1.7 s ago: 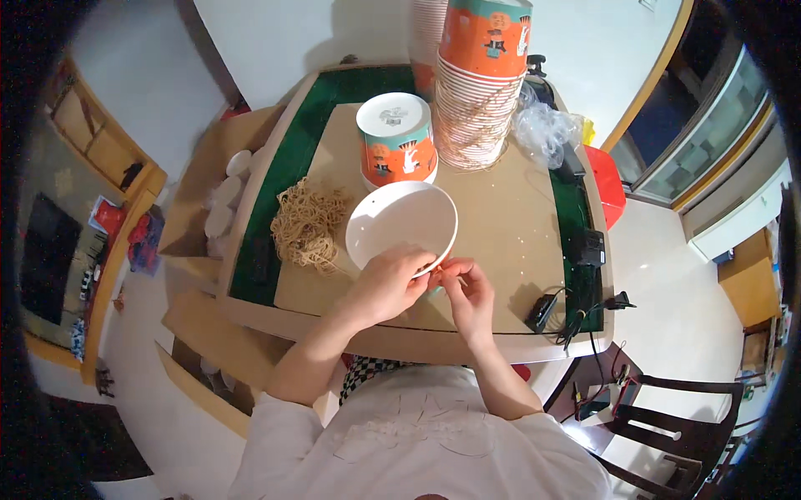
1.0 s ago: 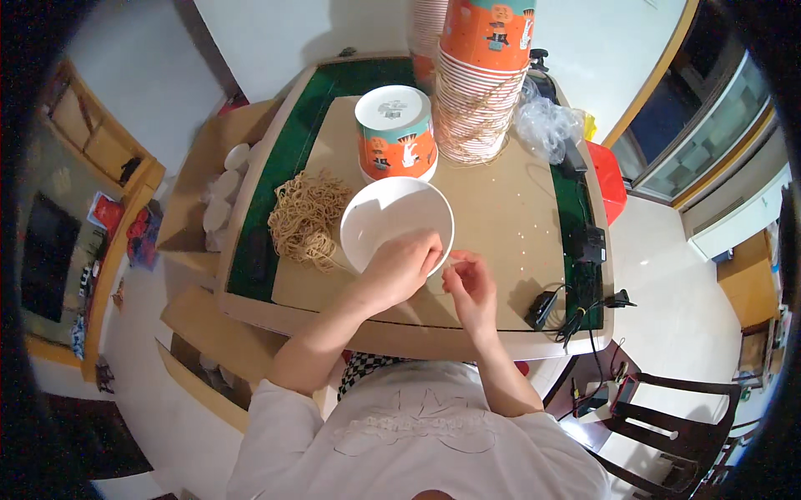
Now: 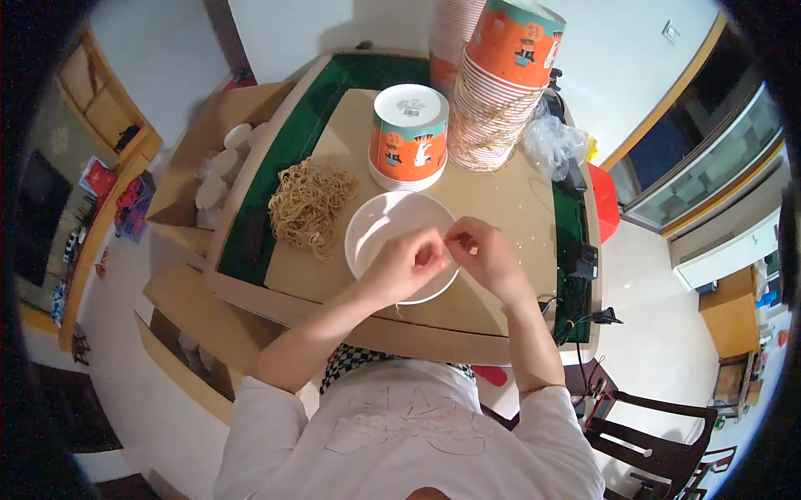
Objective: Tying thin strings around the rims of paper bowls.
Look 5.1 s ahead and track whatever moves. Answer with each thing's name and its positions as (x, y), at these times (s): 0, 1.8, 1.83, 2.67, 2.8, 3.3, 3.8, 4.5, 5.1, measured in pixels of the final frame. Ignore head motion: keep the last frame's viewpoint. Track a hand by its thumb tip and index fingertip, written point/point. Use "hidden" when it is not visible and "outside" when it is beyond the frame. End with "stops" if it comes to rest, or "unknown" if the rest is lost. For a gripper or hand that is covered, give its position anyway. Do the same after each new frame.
orange and teal paper bowl: (400, 244) (400, 244) (400, 244) (403, 236) (404, 234) (405, 236) (409, 232) (403, 230) (385, 228)
thin tan string: (444, 245) (434, 241) (434, 241) (437, 241) (440, 240) (436, 240) (445, 242) (460, 253) (477, 237)
left hand: (442, 259)/(435, 256) (425, 241)/(429, 238) (424, 243)/(429, 240) (431, 236)/(430, 234) (434, 238)/(432, 235) (431, 230)/(427, 226) (438, 247)/(431, 244) (453, 255)/(452, 256) (474, 236)/(474, 238)

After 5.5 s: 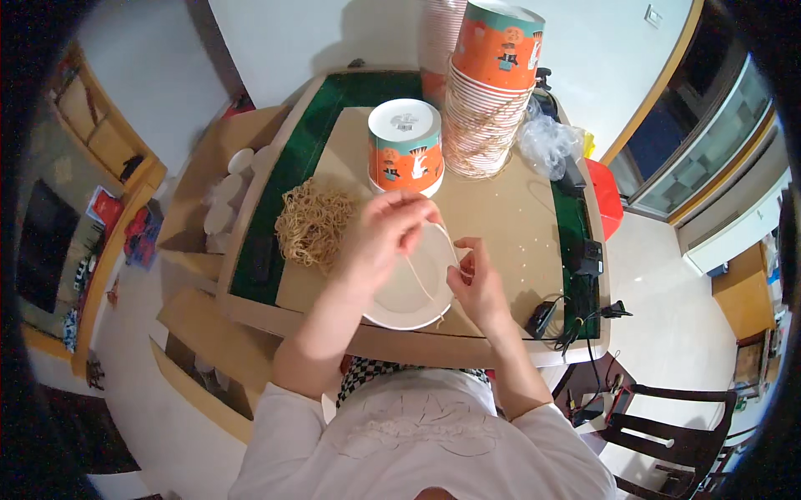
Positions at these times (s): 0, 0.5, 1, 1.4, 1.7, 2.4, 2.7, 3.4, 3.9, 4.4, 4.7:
orange and teal paper bowl: (407, 278) (453, 250) (455, 250) (455, 250) (455, 250) (455, 250) (455, 250) (455, 250) (454, 250) (451, 260) (452, 262)
thin tan string: (441, 231) (374, 252) (404, 288) (436, 304) (435, 336) (496, 311) (493, 307) (433, 259) (482, 292) (445, 323) (479, 290)
left hand: (423, 206)/(428, 213) (340, 289)/(349, 293) (403, 309)/(415, 308) (438, 336)/(447, 336) (434, 353)/(439, 353) (486, 311)/(501, 301) (492, 308)/(491, 304) (488, 292)/(495, 282) (475, 288)/(486, 283) (476, 273)/(477, 273) (475, 267)/(476, 272)
right hand: (448, 272)/(459, 246) (450, 206)/(446, 195) (439, 340)/(432, 333) (456, 340)/(444, 332) (512, 304)/(504, 295) (504, 316)/(510, 308) (491, 314)/(496, 311) (495, 303)/(497, 301) (483, 297)/(488, 294) (483, 301)/(482, 291) (494, 274)/(494, 267)

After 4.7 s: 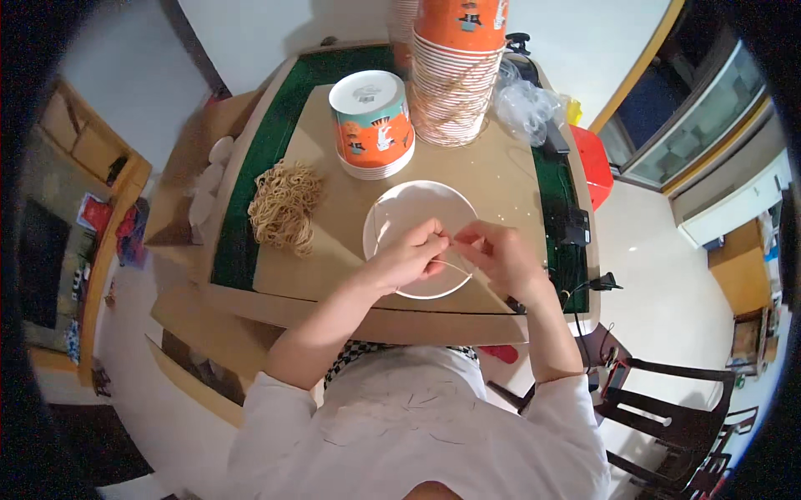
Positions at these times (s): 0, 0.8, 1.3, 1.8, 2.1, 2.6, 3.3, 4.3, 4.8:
orange and teal paper bowl: (421, 235) (415, 230) (415, 230) (415, 230) (415, 230) (409, 245) (409, 247) (407, 266) (415, 259)
thin tan string: (451, 264) (461, 247) (458, 260) (454, 262) (456, 261) (454, 251) (453, 250) (440, 229) (420, 211)
left hand: (446, 240)/(448, 244) (447, 261)/(451, 259) (454, 245)/(454, 254) (448, 252)/(451, 248) (444, 251)/(445, 247) (444, 240)/(441, 237) (445, 235)/(437, 230) (411, 236)/(412, 213) (368, 225)/(375, 227)
right hand: (466, 246)/(465, 238) (468, 245)/(462, 242) (463, 261)/(460, 245) (460, 260)/(458, 256) (455, 261)/(457, 257) (449, 258)/(454, 256) (454, 260)/(456, 253) (462, 238)/(461, 233) (459, 220)/(457, 213)

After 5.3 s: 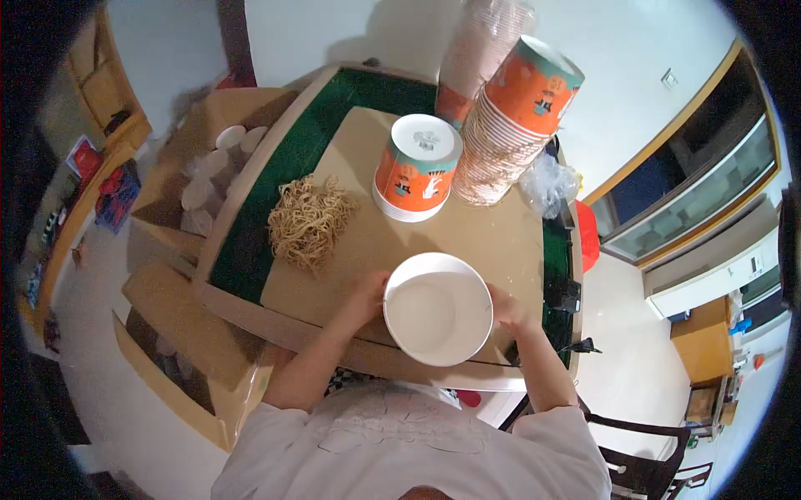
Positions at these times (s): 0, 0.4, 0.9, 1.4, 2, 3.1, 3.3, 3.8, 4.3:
orange and teal paper bowl: (437, 309) (459, 325) (610, 38) (562, 55) (541, 85) stops
thin tan string: (438, 274) (508, 203) (614, 81) (597, 99) (580, 116) hidden hidden hidden hidden
orange and teal paper bowl: (418, 161) (418, 161) (418, 161) (418, 161) (418, 161) (414, 169) (412, 153) (428, 113) (535, 227)
orange and teal paper bowl: hidden hidden hidden hidden hidden (412, 220) (411, 207) (409, 168) (418, 208)
left hand: (394, 288)/(396, 286) (405, 279)/(407, 265) (643, 495)/outside (647, 461)/outside (641, 457)/outside (400, 220)/(402, 229) (405, 206)/(407, 213) (396, 174)/(393, 174) (349, 238)/(348, 230)
right hand: (467, 310)/(459, 284) (517, 289)/(503, 257) (655, 44)/(658, 29) (614, 49)/(605, 31) (601, 111)/(593, 64) (445, 172)/(445, 161) (445, 162)/(443, 152) (480, 134)/(478, 119) (559, 279)/(553, 258)

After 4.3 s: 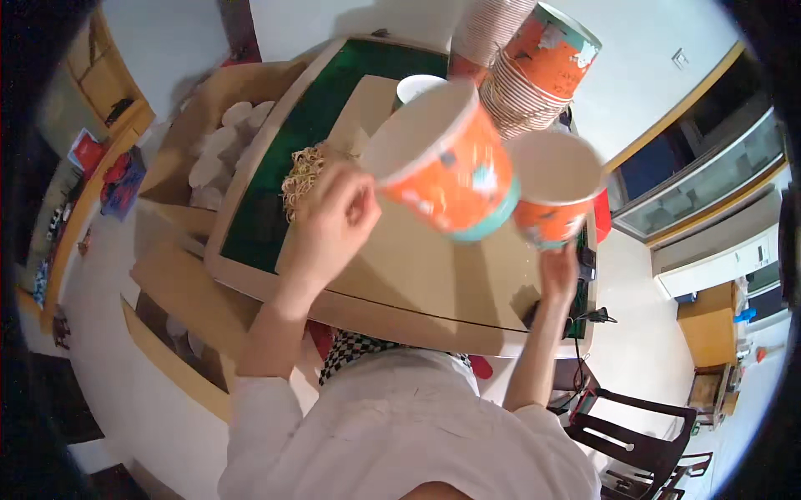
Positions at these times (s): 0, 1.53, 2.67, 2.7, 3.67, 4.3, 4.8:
orange and teal paper bowl: (553, 190) (518, 210) stops
orange and teal paper bowl: (442, 162) (439, 234) stops
thin tan string: hidden hidden (330, 197) (331, 197) (390, 335) (442, 306) (436, 295)
left hand: (371, 193)/(371, 183) (371, 251)/(369, 236) (320, 198)/(319, 200) (321, 198)/(319, 200) (391, 345)/(389, 340) (428, 300)/(423, 296) (420, 288)/(429, 279)
right hand: (577, 244)/(570, 223) (490, 268)/(492, 264) (492, 267)/(492, 262) (493, 267)/(493, 262) (394, 353)/(396, 312) (451, 315)/(453, 314) (444, 304)/(445, 301)

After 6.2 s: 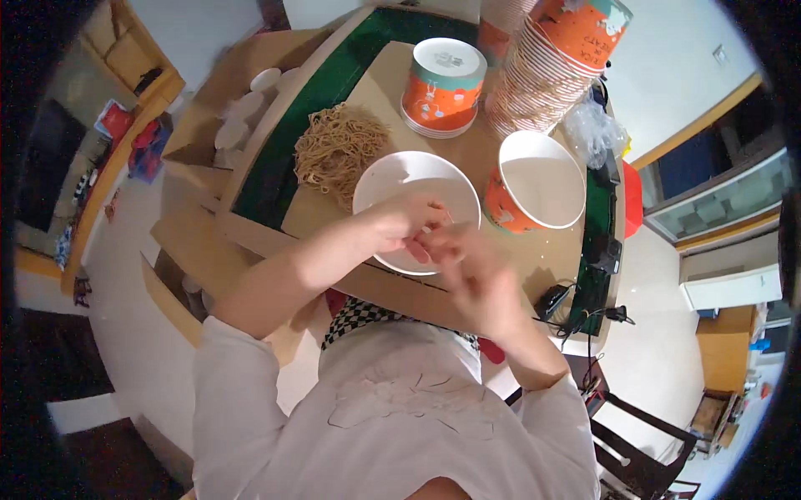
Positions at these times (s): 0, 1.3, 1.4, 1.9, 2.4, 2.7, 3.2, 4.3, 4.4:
thin tan string: (423, 235) (452, 242) (449, 232) (459, 224) (466, 233) (451, 232) (457, 227) (452, 223) (453, 222)
left hand: (444, 213)/(448, 220) (447, 224)/(448, 229) (445, 222)/(444, 225) (447, 246)/(457, 238) (461, 233)/(459, 233) (457, 218)/(457, 228) (452, 227)/(453, 226) (447, 218)/(446, 216) (447, 218)/(445, 215)
right hand: (450, 249)/(443, 239) (463, 243)/(465, 231) (455, 235)/(456, 227) (465, 208)/(461, 206) (466, 220)/(461, 218) (469, 229)/(467, 219) (465, 233)/(463, 224) (451, 236)/(459, 227) (452, 234)/(460, 224)

